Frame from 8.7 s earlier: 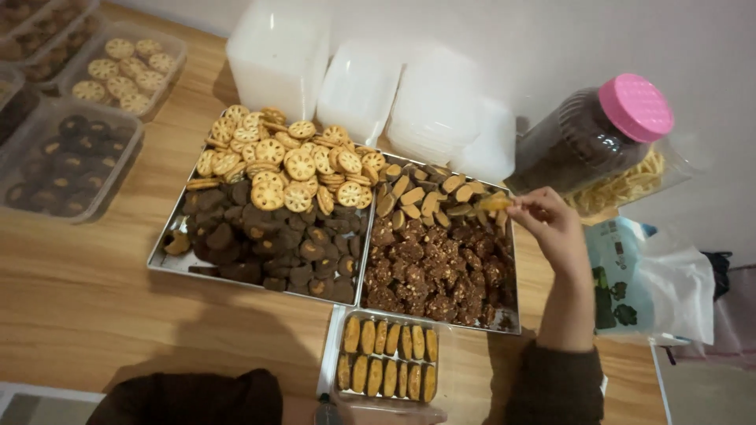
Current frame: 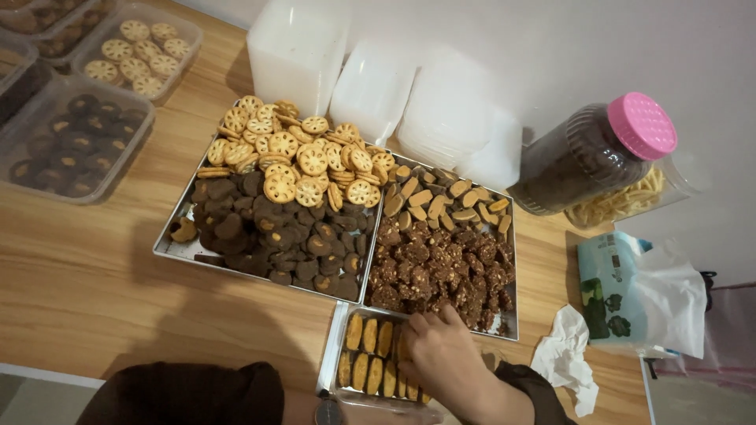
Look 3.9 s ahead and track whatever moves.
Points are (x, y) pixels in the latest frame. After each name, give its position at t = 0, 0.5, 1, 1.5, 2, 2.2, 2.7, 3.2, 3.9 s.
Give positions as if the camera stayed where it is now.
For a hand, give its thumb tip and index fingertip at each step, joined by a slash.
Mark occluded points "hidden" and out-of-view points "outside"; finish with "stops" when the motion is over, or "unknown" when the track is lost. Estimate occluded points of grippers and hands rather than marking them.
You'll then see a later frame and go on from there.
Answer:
right hand: (406, 355)/(414, 350) (393, 368)/(414, 350) (397, 361)/(413, 348) (408, 350)/(412, 339) (398, 362)/(410, 336) (400, 362)/(410, 341) (404, 356)/(407, 336) (394, 363)/(409, 338) (396, 365)/(407, 340)

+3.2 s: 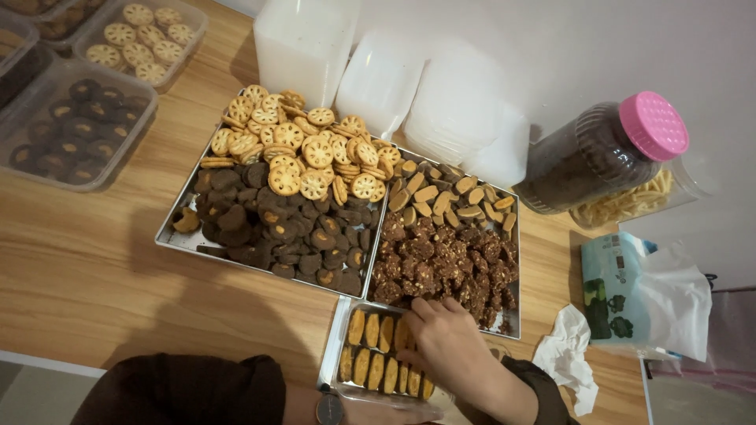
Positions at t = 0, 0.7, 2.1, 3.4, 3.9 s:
left hand: outside/(440, 417) outside/(439, 419) outside/(440, 420) outside outside
right hand: (398, 358)/(413, 333) (399, 360)/(411, 335) (405, 315)/(414, 298) (390, 203)/(398, 197) (398, 210)/(405, 206)

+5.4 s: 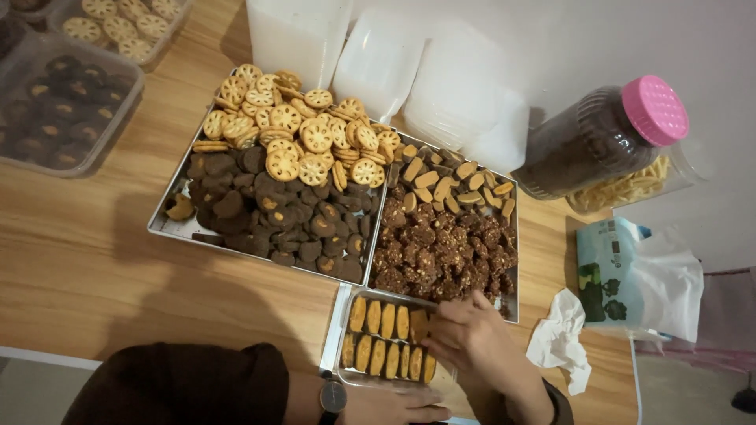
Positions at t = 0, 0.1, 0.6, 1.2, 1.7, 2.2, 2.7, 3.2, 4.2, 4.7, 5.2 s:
oval golden cookie with chocolate edge: (418, 326) (418, 326) (417, 327) (415, 327) (417, 326) (417, 327) (416, 327) (417, 328) (403, 327) stops
left hand: outside/(446, 419) outside outside outside outside outside outside outside outside/(401, 424) outside outside
right hand: (423, 342)/(424, 334) (424, 342)/(421, 322) (419, 349)/(418, 311) (416, 347)/(418, 313) (405, 346)/(410, 309) (401, 346)/(407, 311) (400, 344)/(406, 311) (401, 343)/(407, 311) (564, 252)/(568, 254) (563, 248)/(564, 250) (558, 250)/(558, 252)

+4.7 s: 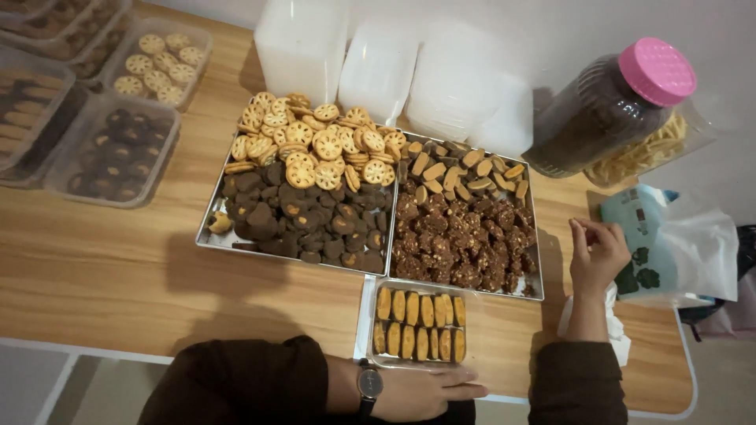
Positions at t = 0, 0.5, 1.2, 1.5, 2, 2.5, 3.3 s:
left hand: (441, 410)/(430, 405) (442, 424)/(472, 404) outside/(481, 411) outside/(480, 411) (449, 423)/(485, 398) (443, 420)/(479, 399) (436, 397)/(480, 390)
right hand: (576, 217)/(578, 220) (570, 220)/(572, 222) (558, 220)/(560, 218) (547, 220)/(549, 218) (538, 223)/(540, 218) (507, 201)/(506, 191) (484, 182)/(490, 174)

